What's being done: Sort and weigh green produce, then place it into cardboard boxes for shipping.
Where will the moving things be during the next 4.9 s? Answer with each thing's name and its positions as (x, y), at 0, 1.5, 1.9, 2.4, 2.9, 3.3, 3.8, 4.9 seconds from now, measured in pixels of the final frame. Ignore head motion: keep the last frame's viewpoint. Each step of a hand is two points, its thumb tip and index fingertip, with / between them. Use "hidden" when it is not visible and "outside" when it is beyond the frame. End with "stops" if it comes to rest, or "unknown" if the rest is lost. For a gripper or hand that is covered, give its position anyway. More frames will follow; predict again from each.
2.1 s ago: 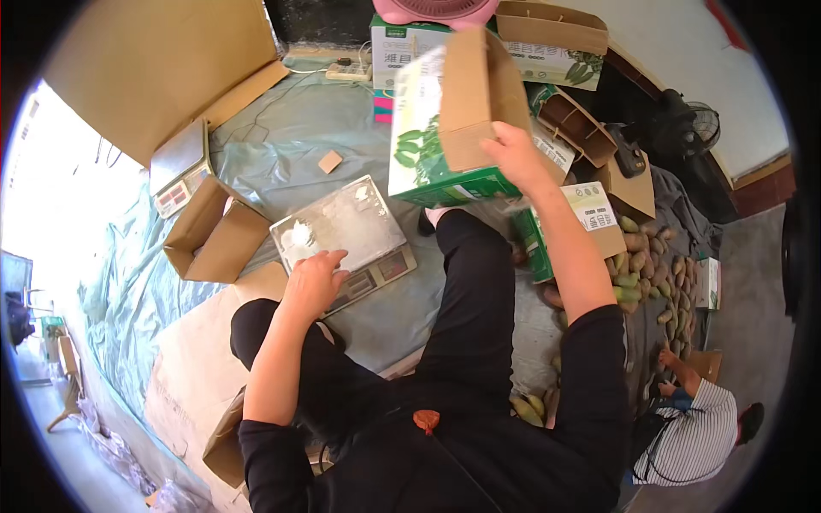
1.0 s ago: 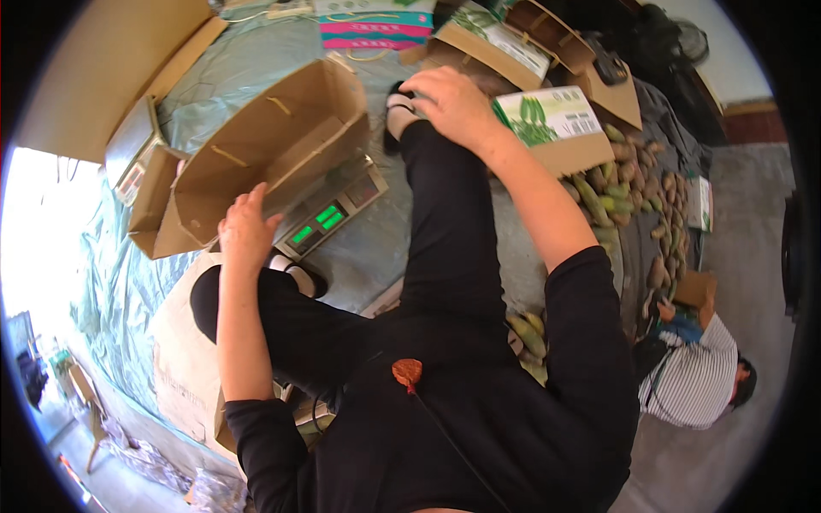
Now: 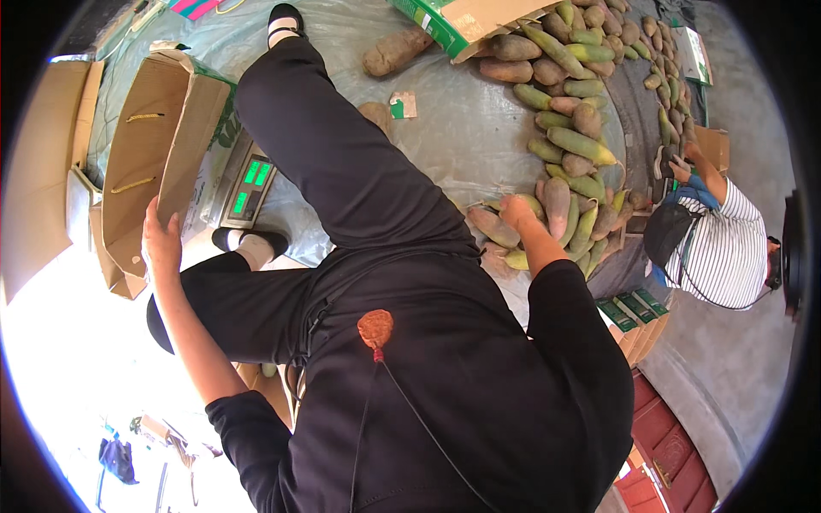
open cardboard produce box with yellow handles: (164, 154) (158, 163) (155, 162) (154, 171) (155, 161) (157, 160) (158, 162) (163, 152)
slender green radish: (503, 208) (514, 203) (254, 84) (44, 218) (41, 224) (137, 199) (166, 158) (166, 158)
left hand: (172, 216)/(156, 195) (167, 222)/(169, 210) (169, 216)/(173, 204) (171, 210)/(174, 193) (169, 216)/(172, 191) (176, 215)/(179, 199) (175, 219)/(172, 204) (172, 220)/(169, 205)
right hand: (502, 211)/(502, 205) (521, 145)/(517, 135) (373, 21)/(349, 19) (49, 154)/(43, 168) (24, 296)/(25, 303) (92, 190)/(91, 192) (175, 84)/(168, 80) (441, 208)/(446, 183)

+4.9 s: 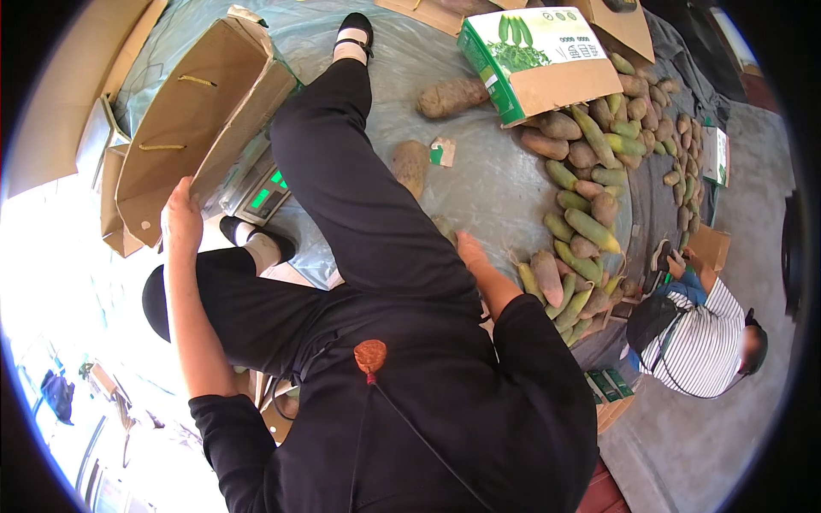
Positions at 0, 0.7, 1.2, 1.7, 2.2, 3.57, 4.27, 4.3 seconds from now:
open cardboard produce box with yellow handles: (203, 126) (196, 130) (192, 133) (195, 139) (190, 139) (192, 129) stops
thick dark green radish: (444, 230) (457, 202) outside (165, 135) (230, 130) stops
right hand: (447, 258)/(458, 235) (446, 216)/(462, 195) (288, 32)/outside (151, 160)/(139, 109) (235, 79)/(232, 65) (474, 284)/(470, 271) (481, 283)/(485, 273) (482, 283)/(487, 272)

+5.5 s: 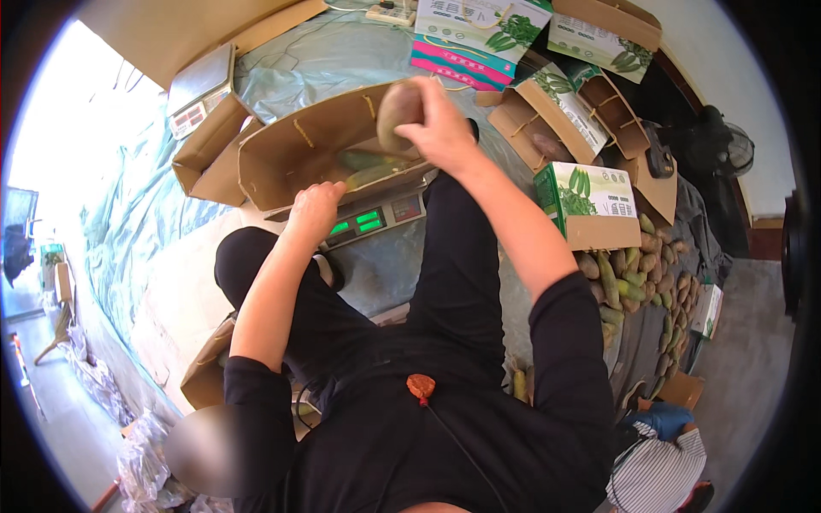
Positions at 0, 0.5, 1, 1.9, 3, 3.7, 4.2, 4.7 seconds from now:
open cardboard produce box with yellow handles: (333, 147) (345, 139) (347, 140) (350, 143) (351, 143) (350, 134) (349, 143) (346, 148)
green and white radish box: (590, 205) (590, 205) (587, 207) (597, 202) (584, 183) (579, 212) (567, 199) (567, 199)
yellow-green and brown radish: (399, 115) (382, 139) stops
right hand: (402, 124)/(411, 84) (399, 140)/(399, 120) (549, 251)/(552, 249) (615, 242)/(612, 233) (557, 206)/(557, 202) (563, 226)/(560, 222) (580, 146)/(577, 151) (564, 84)/(571, 84)

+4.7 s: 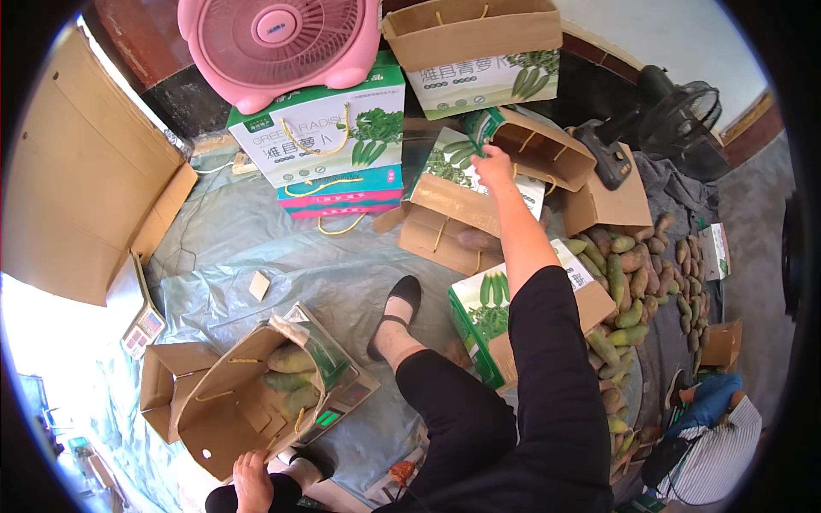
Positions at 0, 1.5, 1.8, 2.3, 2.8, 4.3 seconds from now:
green and white radish box: (532, 147) (539, 201) (537, 208) (517, 214) stops
green and white radish box: (475, 58) (475, 58) (475, 58) (475, 58) (491, 115) (508, 145)
right hand: (469, 158)/(479, 149) (554, 227)/(561, 223) (571, 242)/(572, 232) (556, 147)/(579, 140) (547, 139)/(571, 134) (596, 122)/(615, 128)

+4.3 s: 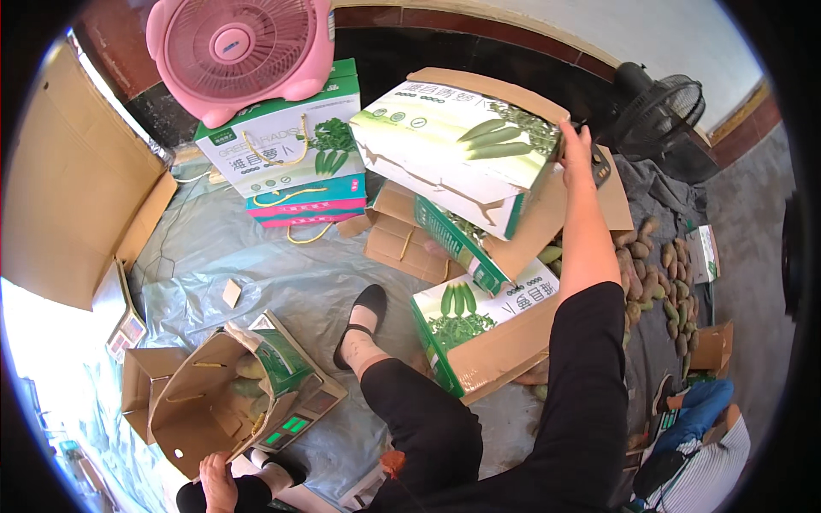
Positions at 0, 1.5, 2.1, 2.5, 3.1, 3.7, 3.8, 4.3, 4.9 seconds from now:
green and white radish box: (488, 327) (488, 327) (488, 327) (488, 327) (488, 327) (500, 344) (506, 359) (585, 233) (494, 68)
green and white radish box: (481, 246) (472, 242) (457, 246) (460, 214) stops
green and white radish box: (459, 147) (520, 183) (500, 164) (470, 135) (464, 179) stops
right hand: (561, 119)/(584, 126) (544, 236)/(550, 244) (528, 225)/(524, 212) (531, 193)/(534, 187) (535, 345)/(540, 341) (493, 365)/(506, 350) (514, 385)/(527, 366) (704, 346)/(705, 291) (496, 353)/(496, 343)

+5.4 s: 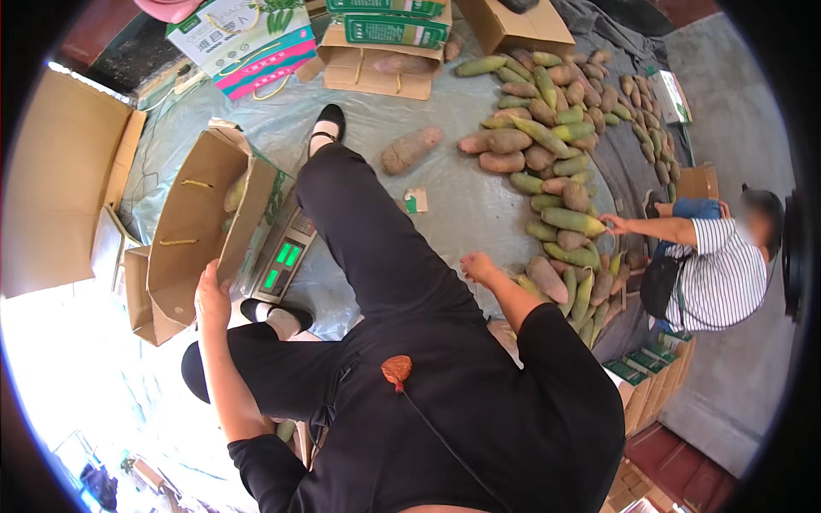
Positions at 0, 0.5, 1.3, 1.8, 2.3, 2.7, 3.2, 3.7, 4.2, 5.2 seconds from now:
open cardboard produce box with yellow handles: (212, 221) (219, 223) (213, 222) (206, 229) (204, 225) (206, 233) (204, 229) (201, 234) (212, 218) (209, 226)
large pinkish-brown radish: (546, 278) (546, 278) (541, 274) (536, 272) (509, 234) (367, 80) (214, 236) stops
left hand: (224, 284)/(217, 258) (224, 280)/(217, 252) (217, 289)/(211, 269) (219, 293)/(212, 281) (223, 288)/(224, 278) (229, 290)/(229, 281) (230, 282)/(231, 275) (223, 289)/(225, 278) (223, 285)/(219, 269) (215, 293)/(210, 275)
right hand: (462, 269)/(460, 263) (466, 271)/(464, 265) (541, 279)/(549, 260) (534, 279)/(543, 261) (502, 239)/(517, 214) (360, 109)/(376, 39) (220, 251)/(194, 224) (200, 223)/(186, 206) (458, 221)/(455, 213) (488, 173)/(497, 153)

